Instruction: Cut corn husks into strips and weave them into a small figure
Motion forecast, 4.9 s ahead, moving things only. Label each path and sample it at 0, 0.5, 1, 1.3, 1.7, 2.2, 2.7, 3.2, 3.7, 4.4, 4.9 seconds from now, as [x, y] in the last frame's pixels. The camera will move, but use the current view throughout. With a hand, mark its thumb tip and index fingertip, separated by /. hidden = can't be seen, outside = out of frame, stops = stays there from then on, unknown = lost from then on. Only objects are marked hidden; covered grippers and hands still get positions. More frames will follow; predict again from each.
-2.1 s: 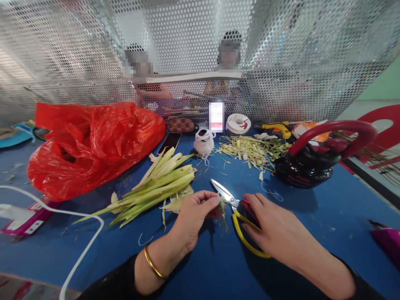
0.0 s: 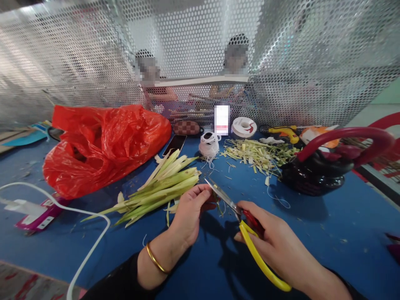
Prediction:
scissors with red and yellow handles: [241, 217] [239, 217] [248, 204] [249, 207] [246, 205] stops
small woven husk figure: [219, 202] [218, 200] [223, 202] [226, 208] [236, 218] [240, 218] [238, 219] [240, 216] [251, 199] [262, 182] [253, 174]
left hand: [215, 188]/[215, 191] [214, 187]/[214, 190] [219, 189]/[220, 195] [230, 205]/[224, 198] [243, 222]/[234, 207] [248, 225]/[244, 226] [238, 205]/[241, 221] [246, 219]/[241, 220] [234, 205]/[231, 205] [236, 217]/[237, 218] [240, 224]/[238, 223]
right hand: [239, 230]/[233, 212] [237, 229]/[232, 214] [256, 210]/[254, 200] [256, 215]/[253, 200] [245, 213]/[240, 212] [244, 212]/[245, 219] [244, 207]/[246, 216] [242, 209]/[245, 218] [266, 189]/[248, 181] [272, 183]/[268, 181] [256, 179]/[257, 181]

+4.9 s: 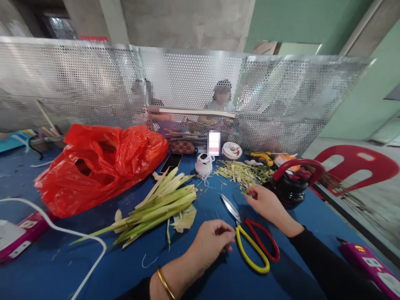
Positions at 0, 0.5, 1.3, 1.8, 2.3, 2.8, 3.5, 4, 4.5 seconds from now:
wide pale corn husk: [184, 219] [184, 219] [184, 219] [184, 219] [184, 219] [184, 219] [184, 219] [204, 217] [229, 213]
pile of husk trimmings: [238, 173] [238, 173] [238, 173] [229, 171] [236, 172] [236, 172] [229, 170] stops
left hand: [238, 234]/[235, 234] [239, 236]/[235, 238] [236, 240]/[236, 240] [237, 242]/[236, 242] [238, 245]/[238, 246] [237, 249]/[239, 248] [242, 253]/[242, 249] [200, 215]/[198, 213] [229, 207]/[219, 212]
right hand: [246, 195]/[247, 197] [240, 152]/[244, 151] [200, 188]/[199, 181] [229, 176]/[230, 170] [261, 212]/[257, 212] [242, 191]/[241, 186] [239, 183]/[230, 177] [242, 210]/[237, 201] [249, 204]/[238, 197]

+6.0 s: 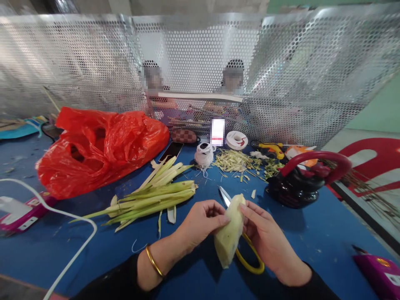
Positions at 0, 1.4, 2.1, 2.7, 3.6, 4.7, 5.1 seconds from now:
wide pale corn husk: [229, 231] [208, 226] [208, 226] [208, 226] [208, 226] [209, 216] [209, 213]
crumpled white tissue: [259, 155] hidden [249, 172] [247, 181] [246, 192] [224, 219] [201, 224]
left hand: [233, 221]/[226, 221] [205, 198]/[211, 193] [211, 211]/[216, 213] [248, 191]/[242, 182] [247, 155]/[244, 150] unknown

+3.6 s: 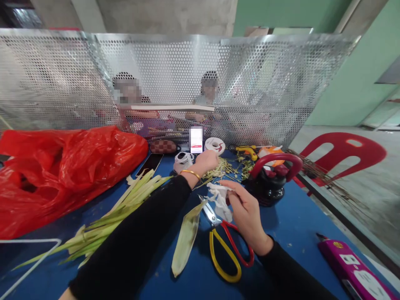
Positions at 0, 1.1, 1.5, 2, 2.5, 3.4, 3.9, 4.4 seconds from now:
wide pale corn husk: [186, 239] [188, 230] [188, 228] [187, 241] [186, 235] [185, 237] [187, 249] [196, 245]
crumpled white tissue: [220, 201] [196, 235] [176, 244] [188, 208] [197, 184] [175, 257] [184, 299] [222, 172]
right hand: [230, 192]/[220, 184] [205, 222]/[198, 220] [187, 256]/[180, 262] [195, 210]/[192, 215] [201, 187]/[198, 184] [184, 265]/[177, 274] [194, 268]/[194, 272] [205, 215]/[203, 208]

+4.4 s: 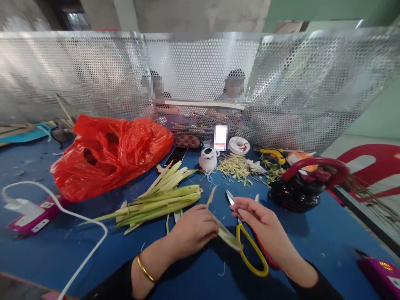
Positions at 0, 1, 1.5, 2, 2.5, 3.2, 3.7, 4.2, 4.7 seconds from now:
wide pale corn husk: [225, 232] [227, 229] [233, 219] [236, 220] [230, 222] [228, 222] [229, 223] [227, 224] [227, 226]
left hand: [217, 232]/[219, 237] [229, 217]/[225, 219] [236, 228]/[229, 208] [222, 212]/[228, 220] [230, 219]/[239, 213] [234, 224]/[227, 215] [228, 211]/[221, 219] [228, 213]/[222, 219] [230, 216]/[226, 222]
right hand: [239, 206]/[234, 200] [240, 207]/[240, 209] [234, 213]/[234, 216] [235, 219]/[235, 220] [228, 228]/[229, 227] [233, 217]/[231, 217] [235, 217]/[230, 213] [241, 209]/[242, 211] [242, 209]/[240, 213]

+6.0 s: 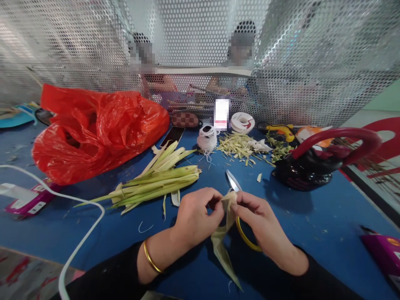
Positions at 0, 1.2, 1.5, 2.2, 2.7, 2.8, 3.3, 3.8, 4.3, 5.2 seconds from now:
wide pale corn husk: [224, 223] [225, 213] [218, 219] [213, 217] [211, 217] [212, 219] [220, 233] [220, 219] [229, 232] [214, 199]
crumpled white tissue: [261, 147] [261, 147] [261, 147] [262, 144] [248, 185] [233, 195] [221, 200] [243, 204] [238, 212] [228, 227]
left hand: [220, 203]/[225, 206] [211, 183]/[213, 180] [231, 206]/[220, 206] [221, 200]/[212, 197] [222, 199]/[213, 196] [225, 203]/[217, 197] [236, 215]/[233, 207] [232, 208]/[227, 205] [229, 205]/[226, 199] [200, 170]/[204, 173]
right hand: [229, 205]/[237, 214] [242, 195]/[244, 201] [234, 194]/[231, 197] [247, 153]/[251, 152] [254, 185]/[259, 191] [234, 201]/[236, 197] [227, 200]/[215, 197] [241, 183]/[226, 184] [218, 210]/[218, 219] [217, 210]/[222, 224]

